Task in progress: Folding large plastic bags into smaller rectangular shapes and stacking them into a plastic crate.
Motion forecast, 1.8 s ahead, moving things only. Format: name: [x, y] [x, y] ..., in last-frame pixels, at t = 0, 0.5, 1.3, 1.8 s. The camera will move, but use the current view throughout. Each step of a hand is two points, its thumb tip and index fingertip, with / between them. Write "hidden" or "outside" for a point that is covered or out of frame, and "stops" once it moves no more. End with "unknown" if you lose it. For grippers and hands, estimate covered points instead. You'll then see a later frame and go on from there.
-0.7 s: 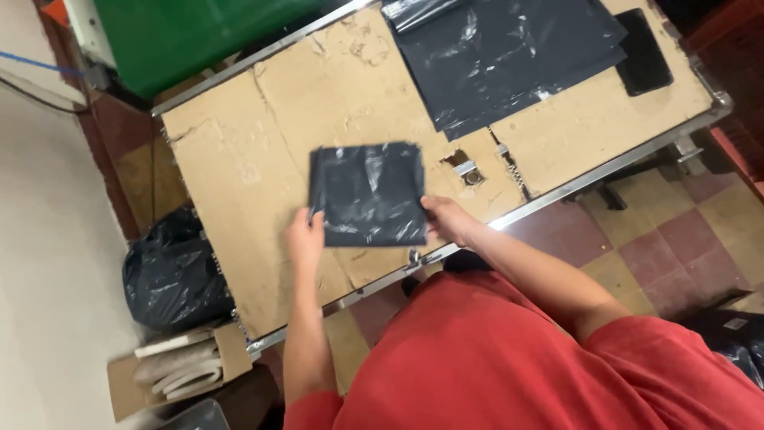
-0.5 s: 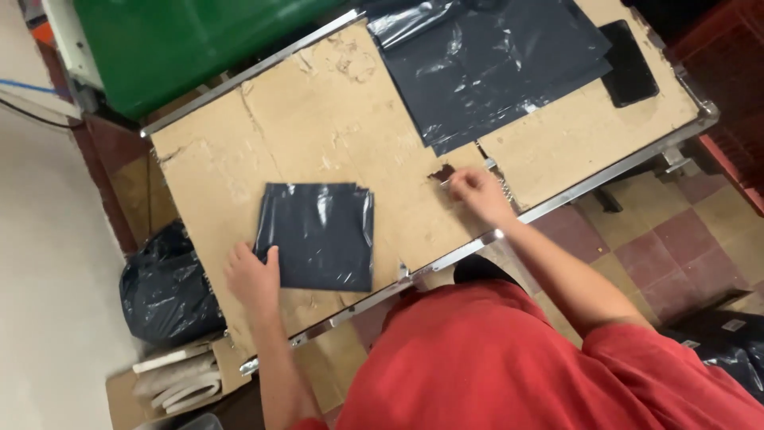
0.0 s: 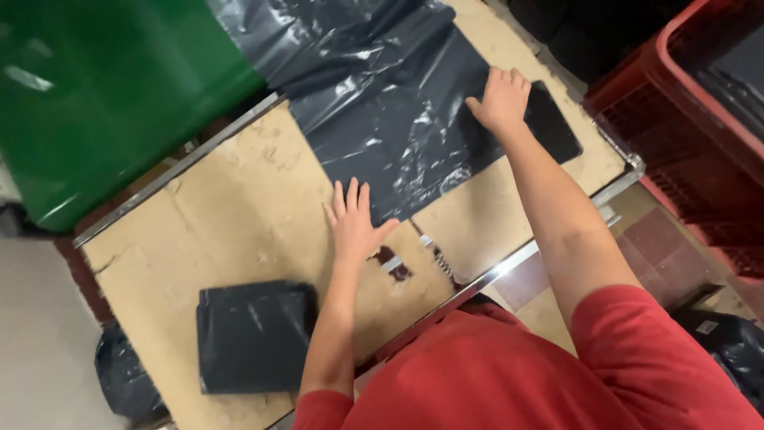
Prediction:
large black plastic bag: [376, 86] [374, 75] [407, 222] [404, 240]
left hand: [397, 219]/[365, 184] [402, 222]/[371, 182] [371, 393]/[370, 398] [319, 287]/[307, 242]
right hand: [467, 99]/[493, 76] [449, 74]/[444, 66] [615, 253]/[619, 236] [564, 156]/[555, 154]

